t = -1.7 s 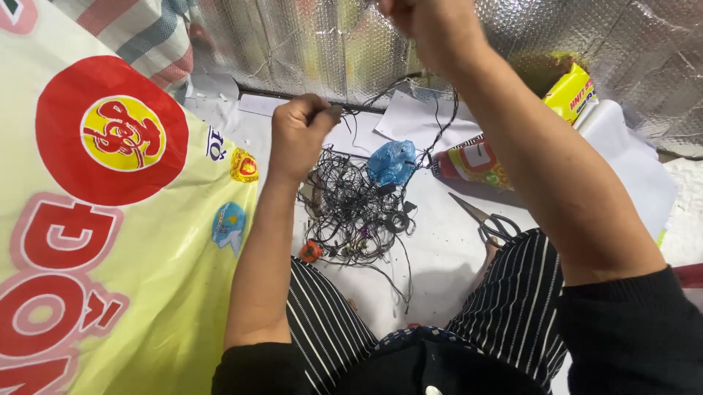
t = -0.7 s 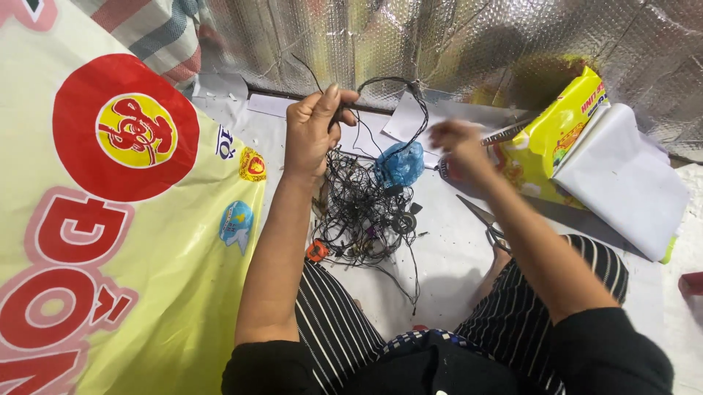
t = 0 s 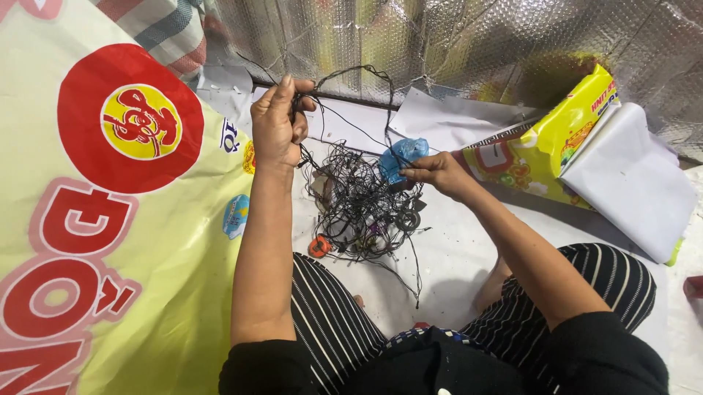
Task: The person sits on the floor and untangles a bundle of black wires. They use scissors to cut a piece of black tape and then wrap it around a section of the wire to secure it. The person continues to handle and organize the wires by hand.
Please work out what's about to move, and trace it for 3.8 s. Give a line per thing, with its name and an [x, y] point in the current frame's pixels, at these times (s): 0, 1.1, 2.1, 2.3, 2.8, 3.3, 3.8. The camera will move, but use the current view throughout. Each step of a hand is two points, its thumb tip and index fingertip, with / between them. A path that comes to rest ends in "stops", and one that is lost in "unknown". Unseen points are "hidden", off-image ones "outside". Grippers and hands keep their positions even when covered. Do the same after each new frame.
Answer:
black wire strand bundle: [360, 68] [430, 126] [426, 114] [426, 116] [421, 116] [415, 114] [414, 110]
left hand: [285, 78]/[306, 84] [420, 168]/[424, 158] [409, 148]/[407, 153] [409, 153]/[409, 151] [408, 155]/[407, 157] [403, 151]/[405, 154] [396, 145]/[398, 143]
right hand: [405, 174]/[401, 177] [430, 173]/[423, 194] [423, 154]/[425, 153] [422, 156]/[424, 158] [416, 158]/[416, 164] [420, 143]/[421, 142] [437, 130]/[440, 128]

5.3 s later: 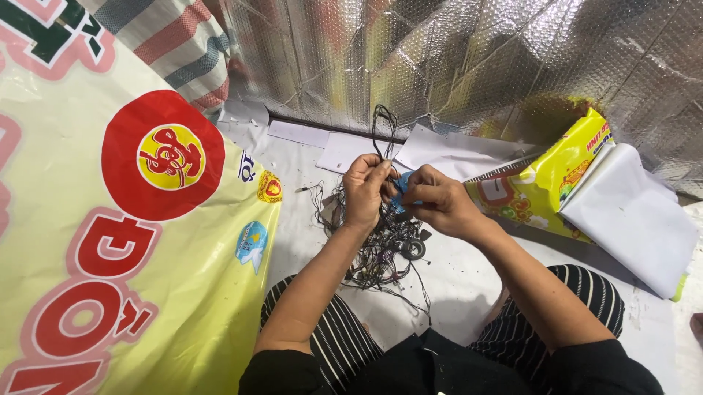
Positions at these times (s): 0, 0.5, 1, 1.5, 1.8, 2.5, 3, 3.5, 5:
black wire strand bundle: [384, 134] [386, 135] [381, 133] [377, 133] [384, 133] [437, 161] [450, 195] [444, 167] [417, 130]
left hand: [386, 162]/[386, 162] [388, 163]/[386, 165] [381, 158]/[378, 160] [369, 152]/[370, 154] [376, 158]/[380, 158] [421, 187]/[428, 183] [442, 210]/[444, 212] [430, 192]/[438, 193] [360, 162]/[369, 156]
right hand: [406, 207]/[402, 206] [400, 204]/[399, 200] [423, 200]/[409, 194] [516, 132]/[478, 128] [541, 131]/[513, 126] [504, 173]/[493, 162] [504, 135]/[493, 129] [483, 143]/[479, 136] [457, 173]/[448, 165]

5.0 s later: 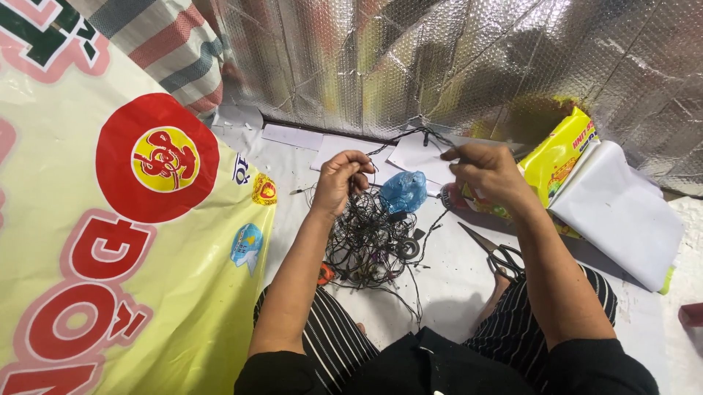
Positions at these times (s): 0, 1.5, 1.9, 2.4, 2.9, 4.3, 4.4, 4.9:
black wire strand bundle: [412, 132] [408, 147] [409, 149] [410, 144] [409, 152] [397, 166] [395, 165] [403, 149]
left hand: [356, 164]/[365, 158] [373, 182]/[378, 170] [360, 175]/[366, 171] [354, 169]/[364, 163] [348, 170]/[359, 164] [371, 167]/[378, 168] [372, 165]/[380, 165] [375, 148]/[380, 150]
right hand: [450, 172]/[442, 165] [440, 164]/[436, 156] [457, 160]/[456, 153] [458, 171]/[457, 160] [468, 182]/[458, 169] [416, 178]/[413, 175] [411, 178]/[410, 174] [430, 172]/[422, 164]

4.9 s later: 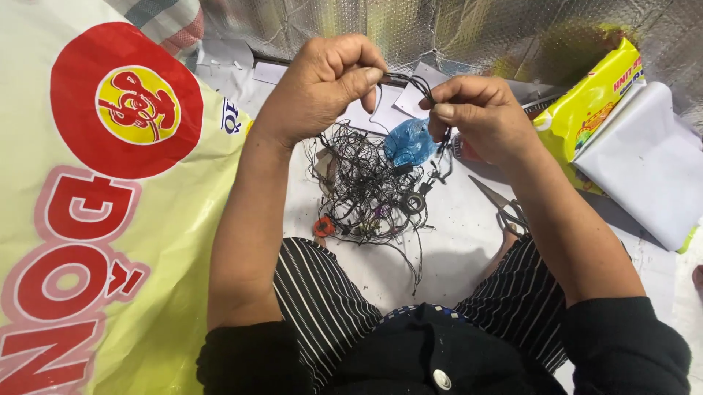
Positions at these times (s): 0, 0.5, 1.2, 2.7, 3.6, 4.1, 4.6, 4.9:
black wire strand bundle: [411, 80] [416, 74] [416, 104] [430, 121] [432, 110] [433, 97] [432, 99] [414, 73]
left hand: [375, 79]/[382, 81] [383, 70]/[388, 77] [381, 114]/[392, 115] [401, 135]/[416, 120] [425, 112]/[431, 113] [424, 106]/[434, 88] [417, 89]/[425, 93] [376, 59]/[385, 63]
right hand: [443, 109]/[434, 99] [451, 114]/[441, 98] [450, 95]/[441, 94] [450, 125]/[449, 131] [436, 109]/[439, 117] [438, 97]/[438, 106] [450, 85]/[432, 83] [446, 83]/[416, 88]

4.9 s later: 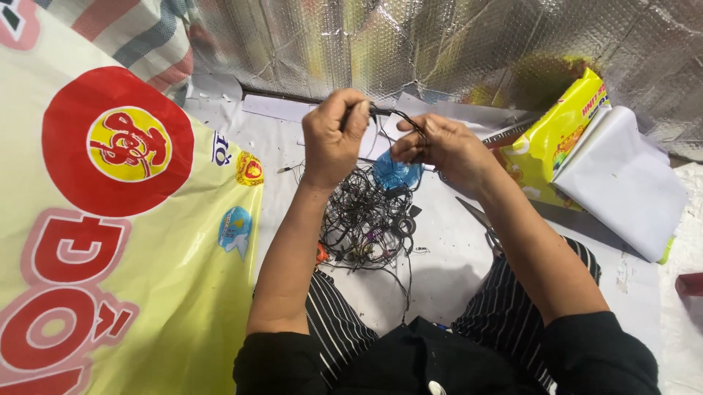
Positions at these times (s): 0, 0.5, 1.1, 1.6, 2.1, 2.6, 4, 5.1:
black wire strand bundle: [395, 113] [371, 115] [398, 146] [415, 154] [417, 156] [413, 154] [368, 116] [343, 111]
left hand: [360, 103]/[369, 105] [319, 92]/[325, 99] [371, 121]/[377, 124] [404, 136]/[408, 139] [399, 139]/[411, 147] [399, 149]/[412, 157] [321, 106]/[328, 107] [292, 105]/[301, 100]
right hand: [425, 121]/[399, 125] [423, 147]/[420, 148] [429, 158]/[419, 125] [408, 150]/[412, 133] [418, 143]/[421, 145] [416, 152]/[415, 151] [391, 186]/[393, 185] [404, 226]/[402, 221]

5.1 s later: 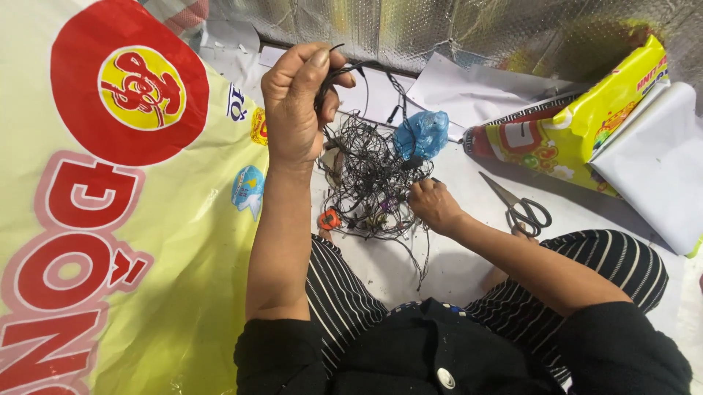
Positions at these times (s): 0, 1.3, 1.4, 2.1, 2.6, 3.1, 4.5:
black wire strand bundle: [379, 69] [443, 86] [443, 86] [436, 106] [446, 113] [445, 113] [293, 92]
left hand: [322, 58]/[331, 53] [403, 99]/[412, 104] [404, 100]/[413, 105] [421, 113]/[423, 130] [436, 118]/[436, 141] [429, 118]/[435, 137] [270, 102]/[276, 106]
right hand: [421, 202]/[420, 197] [458, 124]/[453, 120] [462, 119]/[456, 117] [447, 127]/[445, 102] [442, 128]/[441, 119] [445, 124]/[444, 124] [433, 208]/[424, 198]

